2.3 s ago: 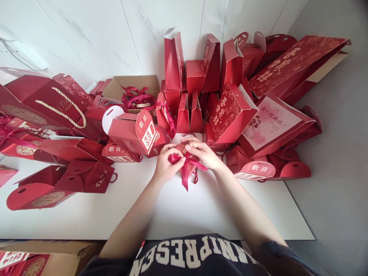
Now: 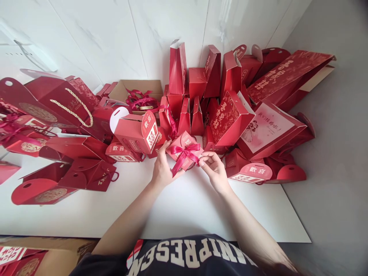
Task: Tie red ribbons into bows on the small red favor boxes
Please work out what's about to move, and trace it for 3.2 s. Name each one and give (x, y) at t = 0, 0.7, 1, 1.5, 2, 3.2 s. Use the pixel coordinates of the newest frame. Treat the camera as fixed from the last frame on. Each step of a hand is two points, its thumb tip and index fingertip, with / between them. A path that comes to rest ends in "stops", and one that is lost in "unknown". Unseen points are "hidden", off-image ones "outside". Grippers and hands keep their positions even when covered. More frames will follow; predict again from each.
left hand: (184, 168)/(170, 143) (181, 165)/(160, 143) (183, 167)/(163, 141) (186, 168)/(174, 145) (177, 162)/(177, 149) (177, 166)/(169, 146)
right hand: (202, 161)/(203, 156) (206, 161)/(204, 158) (213, 157)/(209, 154) (206, 158)/(206, 149) (197, 163)/(195, 148) (195, 162)/(195, 149)

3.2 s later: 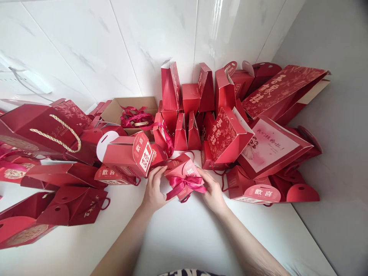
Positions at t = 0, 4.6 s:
small red favor box with tied bow: (183, 177) (3, 169)
small red favor box with rounded flaps: (127, 155) (139, 156)
left hand: (176, 188)/(165, 167) (116, 147)/(102, 167)
right hand: (195, 183)/(194, 168) (190, 189)/(190, 194)

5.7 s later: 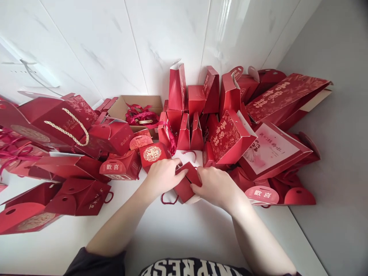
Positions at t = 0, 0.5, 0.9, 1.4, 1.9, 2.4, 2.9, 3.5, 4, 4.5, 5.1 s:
small red favor box with rounded flaps: (186, 182) (187, 165) (187, 163) (185, 173) (186, 174) (187, 172) (186, 174) (187, 173) (186, 174) (186, 174) (184, 179)
left hand: (187, 169)/(180, 170) (169, 160)/(174, 159) (169, 152)/(170, 154) (176, 154)/(176, 163) (176, 170)/(181, 161) (177, 164)/(179, 159) (178, 170)/(179, 160) (180, 165)/(188, 155) (181, 181)/(190, 165) (181, 190)/(187, 157) (176, 196)/(185, 162)
right hand: (198, 181)/(200, 179) (206, 162)/(214, 173) (214, 158)/(220, 168) (198, 168)/(199, 171) (198, 181)/(199, 173) (202, 172)/(200, 180) (199, 185)/(197, 190) (196, 174)/(195, 166) (193, 173)/(187, 168) (192, 175)/(187, 159) (169, 134)/(166, 141)

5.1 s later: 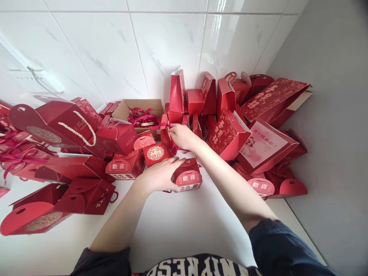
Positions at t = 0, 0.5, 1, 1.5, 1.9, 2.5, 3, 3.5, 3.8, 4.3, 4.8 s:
red satin ribbon: (171, 134) (168, 132) (181, 139) (181, 151) (159, 147) (175, 163) (179, 163) (175, 137) (177, 135) (177, 154) (178, 158)
left hand: (180, 190)/(187, 159) (166, 146)/(165, 140) (179, 151)/(179, 155) (167, 178)/(165, 183) (162, 153)/(159, 163) (176, 169)/(171, 178) (176, 164)/(173, 171) (179, 154)/(177, 149) (172, 145)/(173, 158) (177, 155)/(177, 169) (175, 160)/(176, 166)
right hand: (172, 133)/(169, 140) (173, 124)/(167, 131) (192, 133)/(186, 136) (202, 131)/(196, 131) (193, 141)/(189, 139) (176, 163)/(178, 173) (188, 163)/(192, 169) (195, 134)/(197, 142) (194, 129)/(187, 135) (176, 144)/(177, 159) (180, 163)/(184, 162)

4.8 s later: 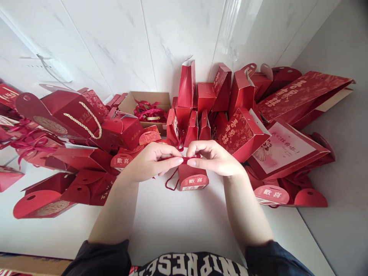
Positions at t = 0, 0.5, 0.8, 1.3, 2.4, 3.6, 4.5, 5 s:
red satin ribbon: (186, 159) (189, 153) (189, 144) (182, 147) (184, 153) (242, 167) (234, 171) (222, 185)
left hand: (182, 161)/(182, 166) (178, 152)/(174, 161) (166, 139)/(161, 154) (181, 150)/(190, 148) (179, 143)/(182, 135) (190, 155)/(185, 162) (189, 167)/(181, 168) (196, 171)/(192, 158)
right hand: (188, 164)/(191, 163) (203, 160)/(216, 160) (206, 158)/(211, 148) (190, 146)/(181, 143) (202, 190)/(202, 198) (254, 151)/(241, 159) (226, 143)/(215, 136) (217, 166)/(216, 170)

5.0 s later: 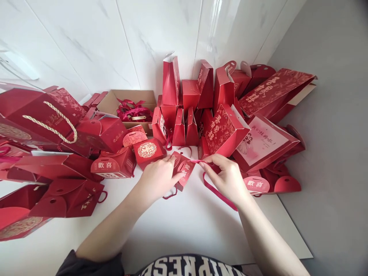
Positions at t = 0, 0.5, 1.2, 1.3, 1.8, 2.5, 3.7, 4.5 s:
red satin ribbon: (208, 182) (194, 175) (195, 176) (195, 176) (191, 174) (184, 161) (172, 157) (172, 158)
left hand: (183, 171)/(179, 158) (184, 175)/(178, 154) (175, 168)/(186, 155) (175, 167)/(186, 156) (184, 160)/(185, 167) (180, 152)/(180, 160) (164, 159)/(154, 164) (170, 162)/(159, 167)
right hand: (203, 164)/(202, 168) (196, 176)/(202, 188) (198, 178)/(204, 189) (198, 177)/(204, 189) (190, 171)/(189, 184) (195, 164)/(193, 165) (175, 159)/(182, 168) (175, 158)/(181, 167)

